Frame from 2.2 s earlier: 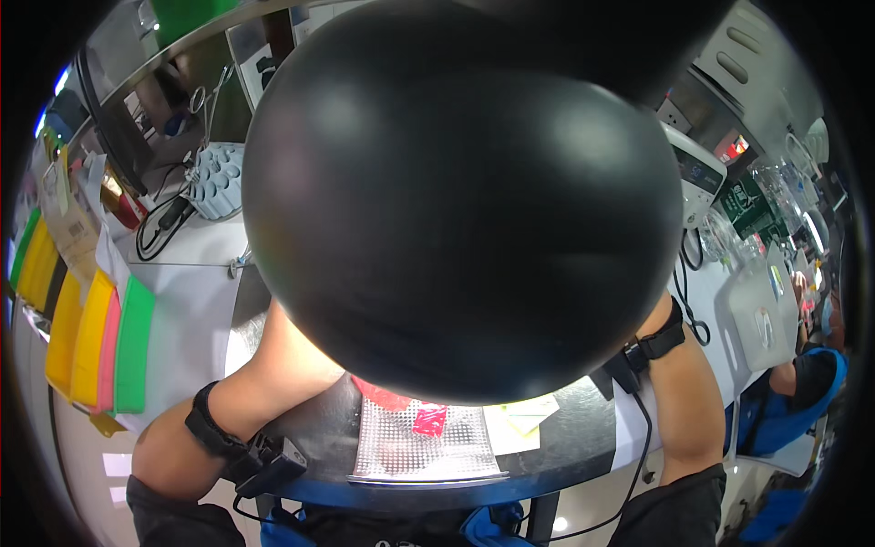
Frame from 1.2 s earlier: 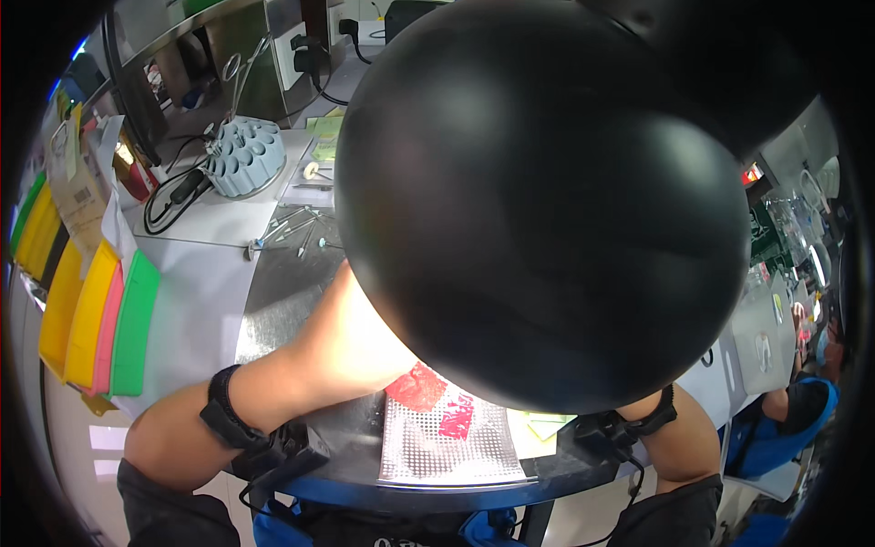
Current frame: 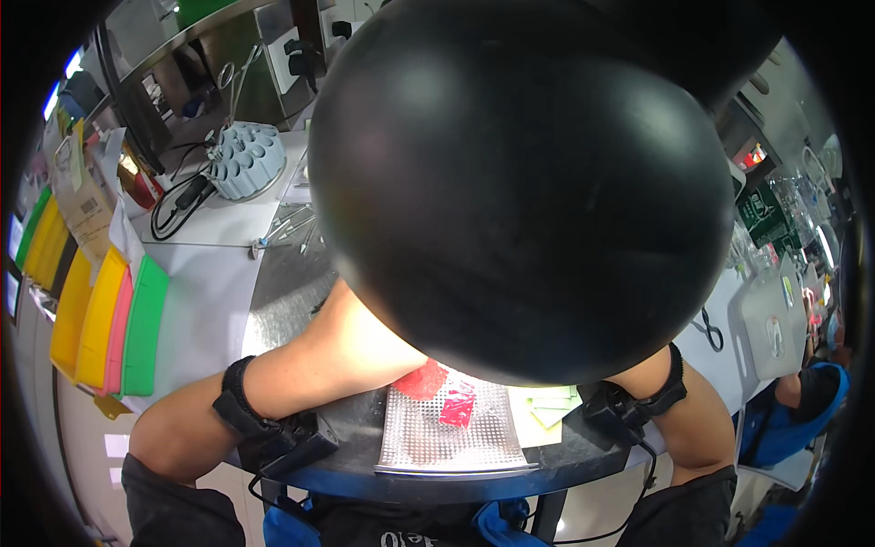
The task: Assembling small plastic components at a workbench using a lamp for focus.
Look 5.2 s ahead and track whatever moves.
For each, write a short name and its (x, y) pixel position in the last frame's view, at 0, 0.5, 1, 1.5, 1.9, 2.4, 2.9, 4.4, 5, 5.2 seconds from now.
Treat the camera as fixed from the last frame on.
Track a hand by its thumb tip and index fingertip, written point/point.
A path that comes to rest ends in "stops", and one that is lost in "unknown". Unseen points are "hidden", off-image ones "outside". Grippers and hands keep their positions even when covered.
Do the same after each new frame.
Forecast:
left hand: (445, 324)/(450, 290) (449, 315)/(452, 274) (415, 299)/(428, 280) (397, 311)/(405, 298) (426, 307)/(411, 252) (431, 312)/(402, 233) (436, 326)/(420, 257) (425, 297)/(418, 265) (484, 427)/(497, 388) (486, 427)/(497, 393)
right hand: (497, 342)/(483, 268) (498, 334)/(492, 255) (499, 337)/(496, 275) (496, 339)/(492, 279) (493, 355)/(487, 296) (492, 342)/(488, 287) (499, 350)/(488, 296) (546, 242)/(550, 191) (578, 282)/(582, 234) (552, 340)/(561, 294)

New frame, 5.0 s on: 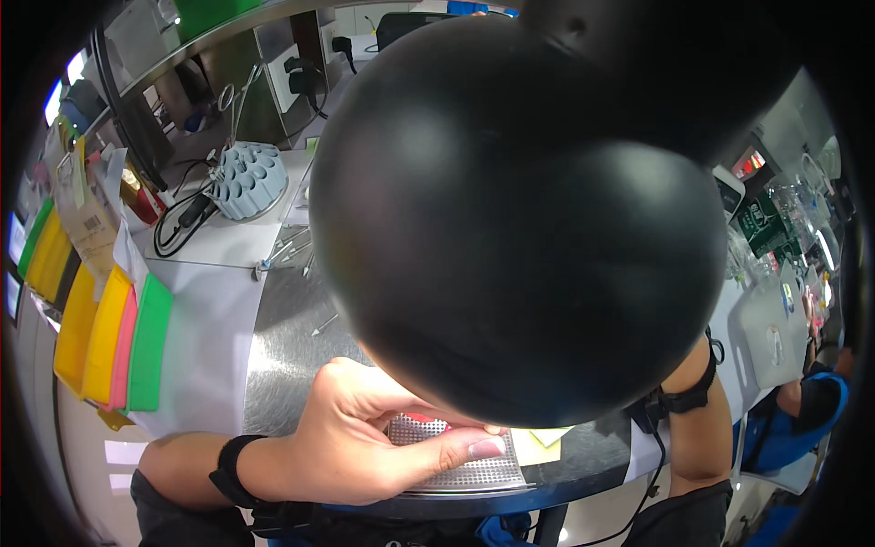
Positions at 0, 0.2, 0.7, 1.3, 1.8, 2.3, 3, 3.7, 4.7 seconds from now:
left hand: (485, 448)/(498, 410) (487, 448)/(497, 416) (469, 439)/(492, 428) (447, 448)/(472, 439) (450, 447)/(471, 437) (453, 444)/(471, 428) (443, 444)/(468, 439) (428, 450)/(455, 452) (471, 452)/(486, 448)
right hand: (577, 304)/(582, 257) (552, 362)/(560, 317) (516, 422)/(543, 369) (525, 431)/(565, 360) (540, 415)/(570, 341) (539, 419)/(569, 355) (522, 440)/(530, 389) (521, 447)/(533, 382) (521, 427)/(548, 360)

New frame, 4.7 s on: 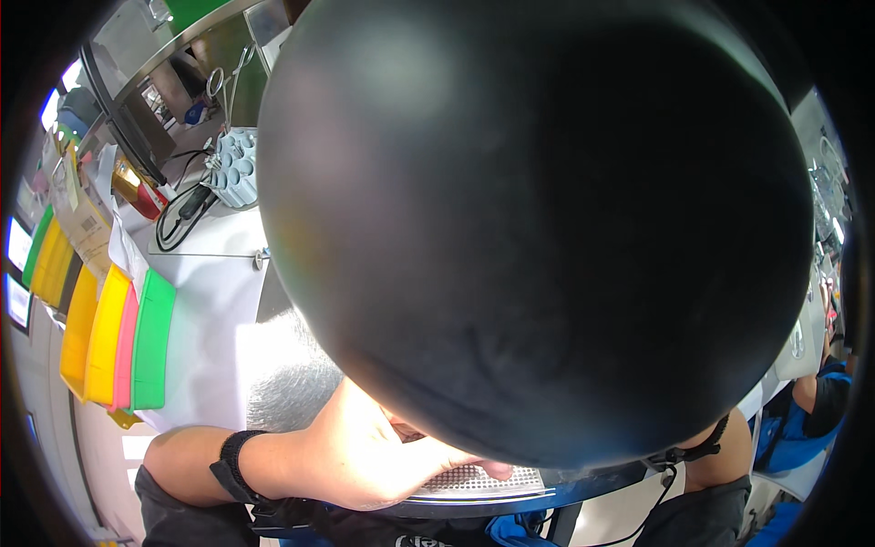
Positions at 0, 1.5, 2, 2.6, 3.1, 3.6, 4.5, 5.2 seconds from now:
left hand: (484, 453)/(500, 448) (474, 443)/(504, 430) (472, 451)/(498, 428) (473, 448)/(496, 425) (477, 444)/(501, 422) (422, 312)/(430, 291) (421, 288)/(440, 263) (463, 372)/(458, 363)
right hand: (538, 425)/(568, 351) (543, 429)/(555, 364) (549, 409)/(580, 344) (541, 419)/(572, 353) (555, 391)/(578, 318) (594, 306)/(600, 249) (565, 341)/(569, 286) (521, 371)/(530, 340)

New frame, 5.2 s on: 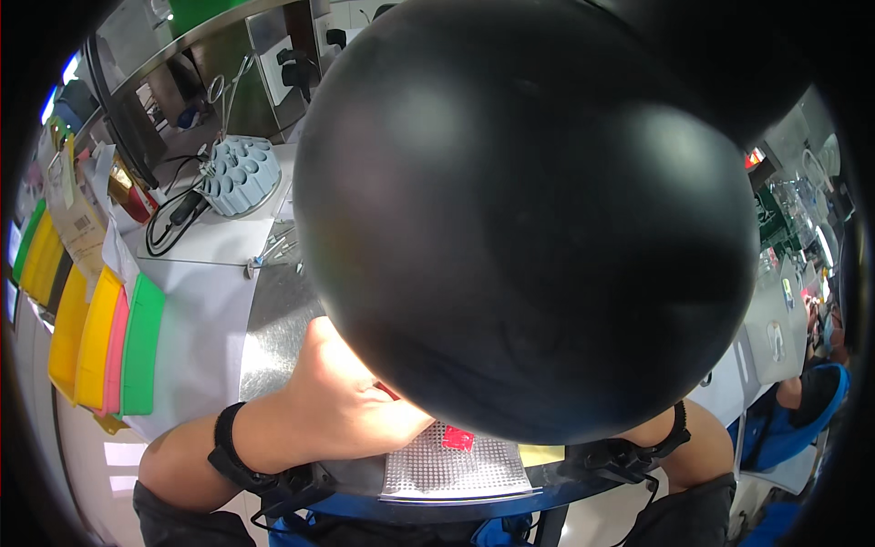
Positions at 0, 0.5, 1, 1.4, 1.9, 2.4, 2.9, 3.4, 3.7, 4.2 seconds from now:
left hand: (452, 380)/(447, 371) (447, 391)/(449, 369) (456, 393)/(461, 350) (435, 414)/(439, 370) (504, 370)/(511, 310) (453, 395)/(480, 365) (480, 393)/(488, 366) (433, 395)/(448, 375) (423, 404)/(444, 388) (466, 455)/(472, 403)
right hand: (507, 380)/(516, 349) (503, 381)/(510, 354) (522, 377)/(517, 359) (522, 365)/(519, 353) (496, 395)/(503, 366) (504, 400)/(510, 368) (510, 396)/(515, 364) (509, 395)/(519, 355) (496, 404)/(504, 366) (522, 403)/(531, 376)

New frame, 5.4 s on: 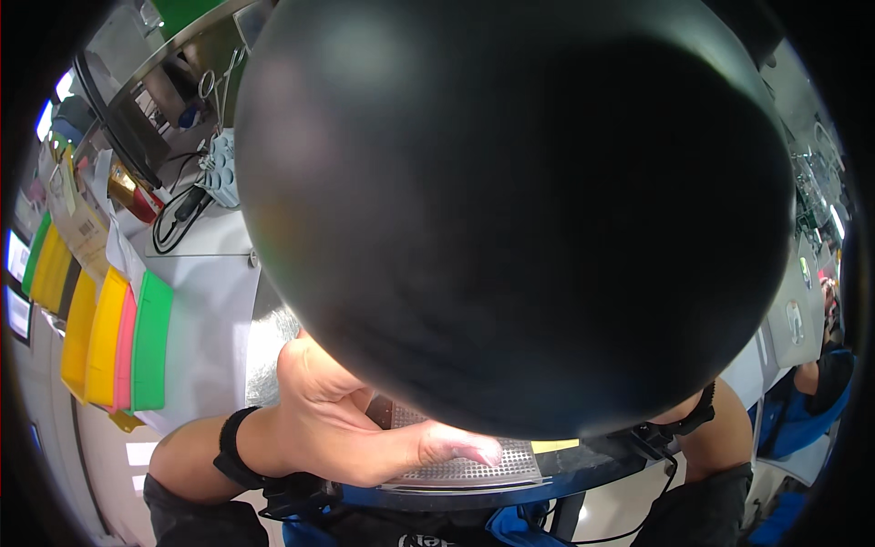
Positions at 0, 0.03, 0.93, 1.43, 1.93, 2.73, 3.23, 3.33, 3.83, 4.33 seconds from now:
gray 3D-printed dental arch model: hidden hidden hidden hidden hidden hidden (547, 429) (567, 454) (539, 460) (518, 484)
left hand: (477, 449)/(481, 400) (476, 451)/(481, 403) (460, 436)/(477, 415) (451, 406)/(432, 345) (427, 344)/(438, 309) (447, 350)/(435, 273) (481, 447)/(485, 382) (493, 486)/(501, 374) (490, 479)/(526, 498) (495, 504)/(512, 544)
right hand: (569, 376)/(565, 364) (570, 373)/(565, 367) (561, 351)/(554, 340) (555, 302)/(562, 260) (588, 269)/(582, 249) (559, 345)/(541, 328) (548, 420)/(564, 409) (561, 451)/(590, 439) (568, 441)/(594, 438) (554, 446)/(591, 463)

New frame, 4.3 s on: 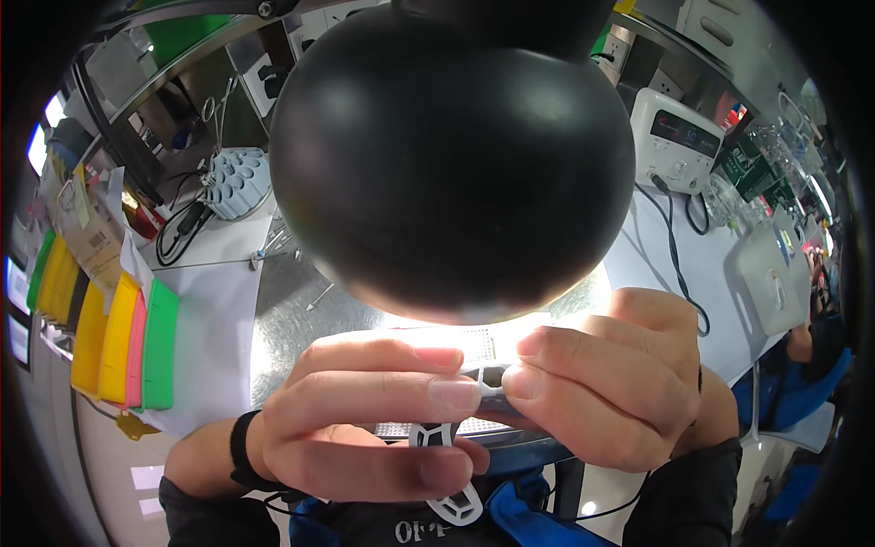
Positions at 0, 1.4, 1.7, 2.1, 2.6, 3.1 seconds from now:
gray 3D-printed dental arch model: (476, 417) (440, 444) (456, 434) (478, 407) (507, 432) (500, 417)
left hand: (467, 450)/(472, 468) (442, 479)/(469, 395) (445, 487)/(468, 360) (450, 522)/(444, 364) (441, 447)/(472, 409) (462, 443)/(496, 407)
right hand: (506, 385)/(526, 382) (552, 411)/(525, 366) (567, 401)/(540, 372) (526, 430)/(537, 385) (525, 422)/(566, 407) (542, 470)/(568, 406)

